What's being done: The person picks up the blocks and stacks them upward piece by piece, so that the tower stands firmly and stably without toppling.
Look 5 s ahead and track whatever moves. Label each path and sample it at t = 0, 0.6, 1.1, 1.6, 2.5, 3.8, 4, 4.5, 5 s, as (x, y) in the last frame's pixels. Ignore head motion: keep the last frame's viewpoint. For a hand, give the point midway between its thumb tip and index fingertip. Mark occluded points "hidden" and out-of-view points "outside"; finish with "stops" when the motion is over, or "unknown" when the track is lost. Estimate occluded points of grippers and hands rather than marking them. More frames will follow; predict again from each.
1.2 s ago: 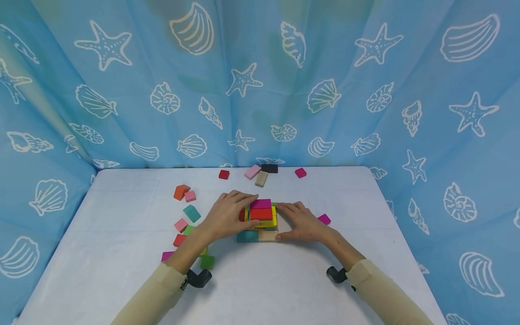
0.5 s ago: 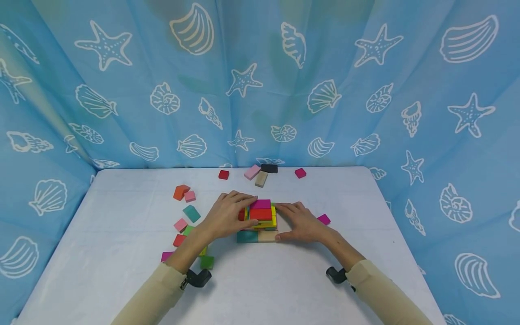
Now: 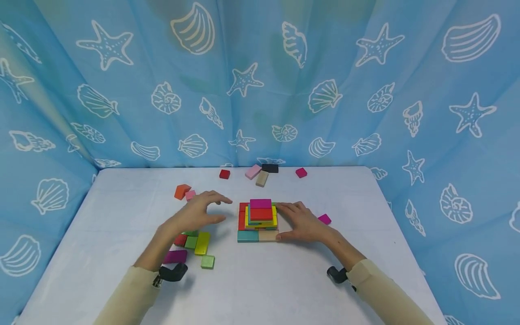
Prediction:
yellow rectangular block: (202, 243) (203, 243) (209, 240) (230, 209) (262, 202) stops
purple rectangular block: (175, 256) (175, 256) (175, 256) (175, 256) (175, 256) (175, 256) (175, 256) (174, 256) (182, 238)
left hand: (235, 210) (217, 238) (218, 236) (235, 210) (264, 201) (197, 206) (187, 214) (186, 249) (193, 236)

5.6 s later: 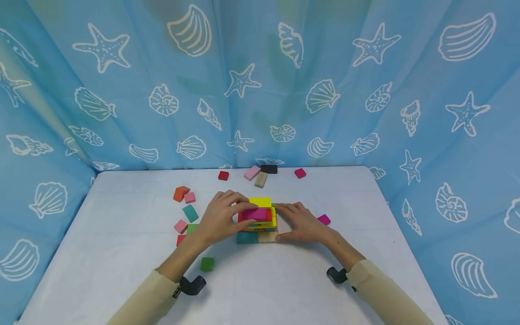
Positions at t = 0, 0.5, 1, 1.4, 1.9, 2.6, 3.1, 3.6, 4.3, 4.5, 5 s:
magenta rectangular block: (323, 219) (323, 219) (323, 219) (322, 221) (319, 223) (296, 207) (276, 194) (261, 201) stops
left hand: (258, 214) (266, 215) (265, 211) (249, 214) (248, 222) stops
right hand: (278, 221) (278, 221) (278, 221) (284, 215) (318, 219) (297, 207) (277, 195) (262, 201) stops

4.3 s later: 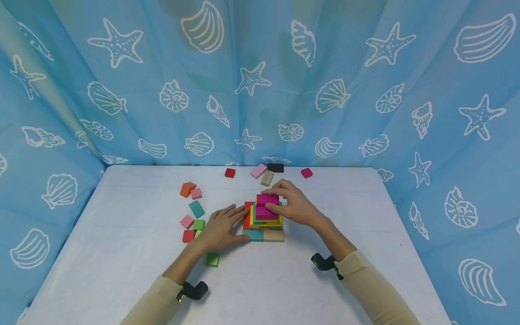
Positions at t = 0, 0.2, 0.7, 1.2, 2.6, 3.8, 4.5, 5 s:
natural wood rectangular block: (267, 178) (267, 178) (267, 178) (267, 178) (266, 180) (281, 183) (271, 210) (269, 209)
right hand: (269, 200) (269, 200) (268, 199) (269, 196) (273, 177) (288, 186) (280, 210) (278, 210)

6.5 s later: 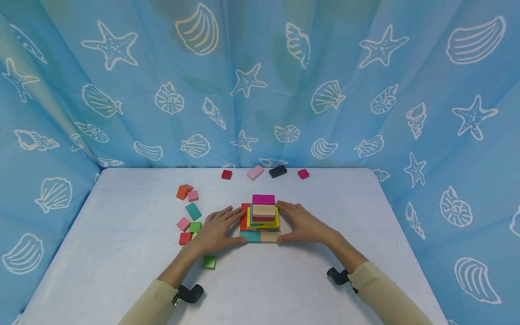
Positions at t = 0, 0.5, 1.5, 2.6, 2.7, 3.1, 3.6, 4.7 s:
pink square block: (193, 196) (193, 196) (193, 195) (256, 195) stops

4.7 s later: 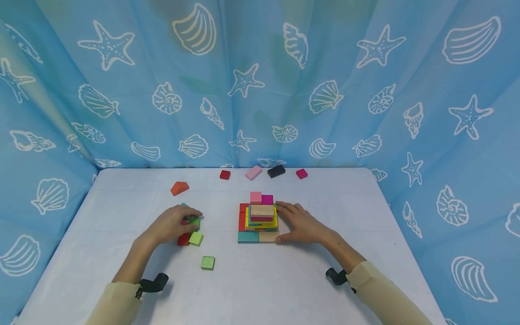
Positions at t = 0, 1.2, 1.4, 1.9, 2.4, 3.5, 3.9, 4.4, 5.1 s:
green square block: (194, 222) (267, 197) stops
left hand: (206, 220) (275, 195) (277, 196) (277, 196) (269, 196) (270, 197) (271, 197) (270, 196) (204, 215)

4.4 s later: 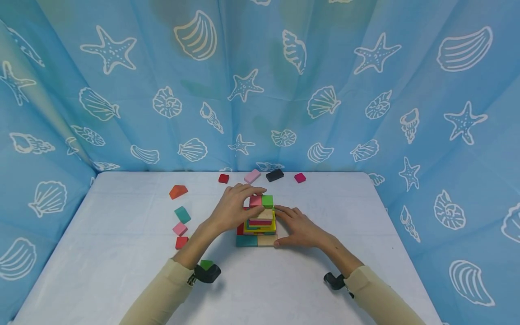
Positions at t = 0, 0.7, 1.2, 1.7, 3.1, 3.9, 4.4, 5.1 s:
pink square block: (180, 229) (179, 229) (179, 229) (183, 229) (256, 212) stops
light green square block: hidden (195, 241) (195, 241) (195, 241) (195, 241) (195, 241) (195, 241) (207, 232)
left hand: (269, 199) (203, 218) (186, 226) (192, 226) (260, 211) (254, 210) (216, 234) (214, 231)

